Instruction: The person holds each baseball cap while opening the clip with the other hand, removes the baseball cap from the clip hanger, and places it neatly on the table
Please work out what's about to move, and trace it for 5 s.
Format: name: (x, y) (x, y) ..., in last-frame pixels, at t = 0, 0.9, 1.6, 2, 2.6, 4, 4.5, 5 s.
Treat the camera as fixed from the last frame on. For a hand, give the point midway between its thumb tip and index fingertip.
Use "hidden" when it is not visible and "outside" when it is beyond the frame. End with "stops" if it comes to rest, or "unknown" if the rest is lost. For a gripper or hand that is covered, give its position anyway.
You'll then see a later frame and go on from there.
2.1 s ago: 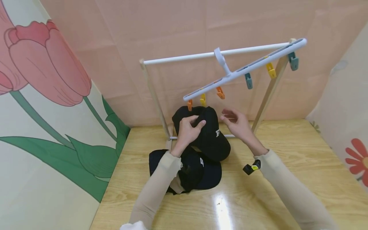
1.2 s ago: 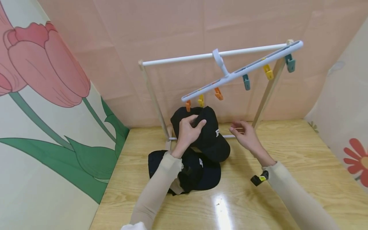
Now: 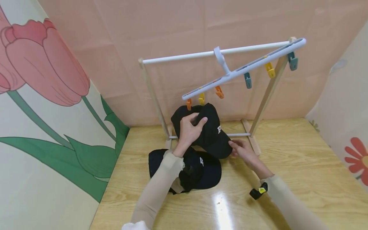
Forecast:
black baseball cap with white logo: (213, 132) (215, 133) (221, 133) (224, 135) (225, 140) (218, 149) (216, 153) (214, 156)
left hand: (213, 117) (214, 116) (215, 116) (216, 119) (211, 127) (203, 138) (202, 142) (201, 146)
right hand: (237, 141) (240, 140) (249, 134) (253, 133) (254, 137) (246, 143) (245, 145) (241, 149)

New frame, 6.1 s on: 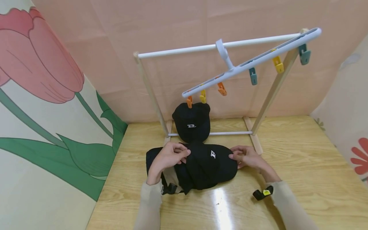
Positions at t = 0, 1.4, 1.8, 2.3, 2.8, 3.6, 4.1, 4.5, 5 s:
left hand: (196, 153) (195, 159) (195, 160) (195, 159) (194, 156) (192, 141) (187, 129) (186, 122) (187, 114)
right hand: (237, 154) (236, 156) (236, 156) (238, 155) (238, 153) (235, 146) (222, 133) (214, 126) (208, 119)

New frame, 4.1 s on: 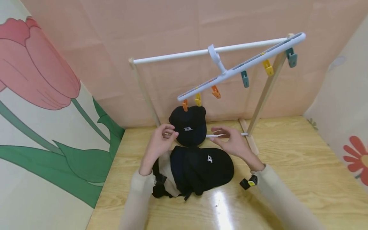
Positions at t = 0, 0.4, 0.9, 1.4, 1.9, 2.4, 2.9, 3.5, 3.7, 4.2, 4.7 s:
left hand: (183, 131) (182, 125) (183, 117) (184, 110) (187, 108) stops
right hand: (218, 135) (210, 128) (203, 121) (198, 115) (195, 109) (192, 106) (191, 103) stops

